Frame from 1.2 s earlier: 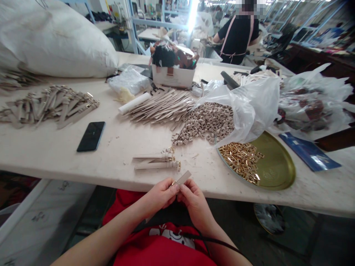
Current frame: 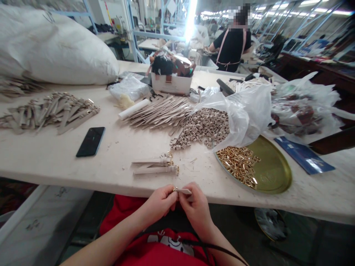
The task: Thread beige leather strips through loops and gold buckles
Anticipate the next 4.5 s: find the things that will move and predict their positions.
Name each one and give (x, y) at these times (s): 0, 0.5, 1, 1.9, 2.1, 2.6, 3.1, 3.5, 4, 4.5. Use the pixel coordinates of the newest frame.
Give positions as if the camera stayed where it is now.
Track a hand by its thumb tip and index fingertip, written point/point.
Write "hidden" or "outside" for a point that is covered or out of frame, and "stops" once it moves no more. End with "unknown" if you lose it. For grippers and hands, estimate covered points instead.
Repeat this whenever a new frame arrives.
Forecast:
beige leather strip with gold buckle: (181, 191) (179, 183) (174, 177) (172, 176) (173, 181) (175, 179) (174, 188) (174, 195) (173, 194) (172, 199)
small beige leather loop: hidden hidden (189, 147) (182, 175) (180, 178) hidden hidden hidden hidden hidden
left hand: (179, 193)/(176, 202) (182, 188)/(180, 186) (177, 178)/(173, 184) (175, 178)/(171, 187) (177, 183)/(174, 193) (172, 181)/(173, 178) (174, 185)/(171, 184) (174, 190)/(171, 190) (175, 200)/(173, 196) (174, 199)/(172, 199)
right hand: (180, 192)/(182, 196) (184, 176)/(182, 185) (189, 150)/(188, 150) (182, 175)/(181, 174) (181, 177)/(180, 176) (176, 178)/(176, 179) (175, 184)/(172, 188) (175, 197)/(173, 197) (178, 192)/(180, 185) (177, 196)/(175, 199)

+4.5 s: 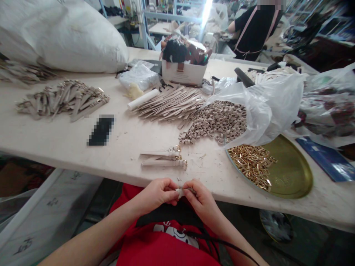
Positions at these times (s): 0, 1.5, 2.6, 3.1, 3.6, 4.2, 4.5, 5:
beige leather strip with gold buckle: (180, 193) (173, 152) (157, 156) stops
beige leather strip: hidden hidden (180, 152) (166, 187) (168, 180) (169, 176) (171, 177) (175, 167)
small beige leather loop: hidden hidden hidden hidden hidden hidden (215, 133) (196, 148)
left hand: (182, 194)/(179, 193) (173, 157)/(172, 159) (166, 170)/(162, 171) (178, 171)/(180, 167) (175, 175)/(178, 168) (178, 173)/(180, 169) (179, 173)/(182, 171) (182, 161)/(182, 168)
right hand: (185, 191)/(183, 193) (174, 154)/(170, 155) (191, 143)/(187, 150) (220, 154)/(218, 155) (233, 150)/(235, 151) (237, 150)/(236, 152) (219, 136)/(215, 134) (198, 148)/(197, 151)

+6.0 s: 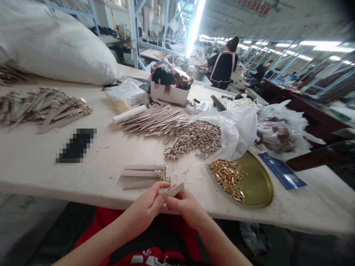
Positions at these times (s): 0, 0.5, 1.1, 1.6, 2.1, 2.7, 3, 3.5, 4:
beige leather strip: (169, 194) (166, 188) (170, 184) (169, 185) (171, 195) (163, 192) (162, 178) (158, 176) (160, 178)
gold buckle: hidden (214, 168) (191, 179) (183, 186) (185, 188) (179, 191) (178, 170) (161, 173) (164, 176)
left hand: (169, 192)/(172, 187) (169, 186)/(165, 195) (182, 178)/(177, 184) (183, 182)/(178, 188) (180, 191)/(176, 197) (177, 192)/(173, 196) (166, 176)/(163, 189) (163, 179)/(164, 176) (166, 176)/(160, 181)
right hand: (166, 200)/(167, 200) (217, 167)/(220, 167) (193, 181)/(193, 184) (185, 188)/(185, 184) (180, 191)/(181, 191) (175, 197)/(173, 187) (182, 173)/(182, 168) (165, 172)/(167, 173) (167, 173)/(165, 176)

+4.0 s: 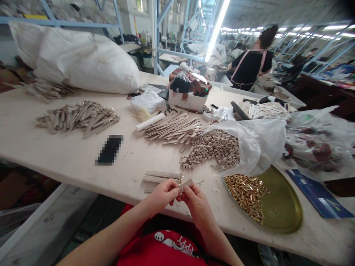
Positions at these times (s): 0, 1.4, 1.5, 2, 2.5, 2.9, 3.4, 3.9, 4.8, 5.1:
beige leather strip: (178, 190) (185, 187) (186, 187) (187, 189) (182, 192) (183, 182) (183, 187) (183, 189) (185, 188) (185, 192)
small beige leather loop: hidden hidden hidden hidden (215, 161) (195, 181) (192, 183) (188, 188) hidden hidden
left hand: (183, 189)/(178, 192) (189, 189)/(186, 187) (190, 188)/(190, 188) (192, 189)/(188, 193) (185, 191)/(183, 196) (188, 181)/(186, 185) (187, 188)/(185, 193) (188, 190)/(184, 197) (182, 189)/(181, 186) (184, 192)/(180, 190)
right hand: (185, 186)/(182, 188) (194, 184)/(191, 192) (202, 173)/(197, 179) (216, 164)/(216, 163) (214, 163)/(212, 163) (198, 180)/(194, 183) (195, 183)/(188, 182) (190, 188)/(182, 186) (187, 190)/(183, 187) (191, 188)/(189, 193)

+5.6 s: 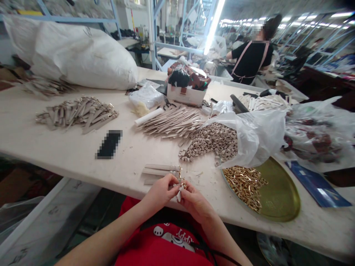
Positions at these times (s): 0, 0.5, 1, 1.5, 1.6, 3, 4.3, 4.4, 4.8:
beige leather strip: (179, 191) (176, 189) (179, 191) (178, 196) (178, 198) (178, 193) hidden hidden hidden
gold buckle: (182, 185) (185, 183) (191, 189) (189, 195) (189, 195) (188, 191) hidden hidden hidden
bunch of buckled beige straps: (160, 173) (160, 173) (160, 173) (160, 173) (160, 173) (160, 173) (140, 139) (128, 125) hidden
left hand: (180, 186)/(178, 187) (176, 194)/(176, 191) (179, 191)/(180, 191) (182, 198)/(182, 199) (180, 198)/(180, 200) (181, 193)/(178, 199) (134, 148)/(143, 138) (120, 135)/(128, 125) unknown
right hand: (181, 190)/(179, 186) (182, 186)/(184, 182) (184, 187)/(184, 188) (182, 195)/(181, 196) (182, 195)/(181, 197) (183, 189)/(178, 184) (174, 173)/(177, 163) (172, 174)/(175, 164) (168, 173)/(169, 163)

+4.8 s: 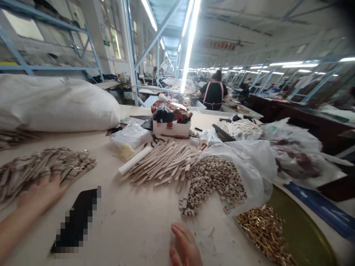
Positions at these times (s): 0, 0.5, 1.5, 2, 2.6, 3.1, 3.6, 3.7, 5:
pile of plain beige leather strips: (164, 163) (163, 166) (160, 172) (149, 177) stops
plastic bag of beige leather loops: (227, 180) (227, 180) (227, 180) (227, 180) (223, 173) (226, 181) (230, 180) stops
right hand: (173, 249)/(173, 229) (184, 213)/(181, 198) (146, 209)/(150, 190) (196, 222)/(190, 213) (232, 164)/(235, 164) (211, 176)/(214, 171) (213, 247)/(208, 221) outside/(203, 245) (225, 246)/(216, 227)

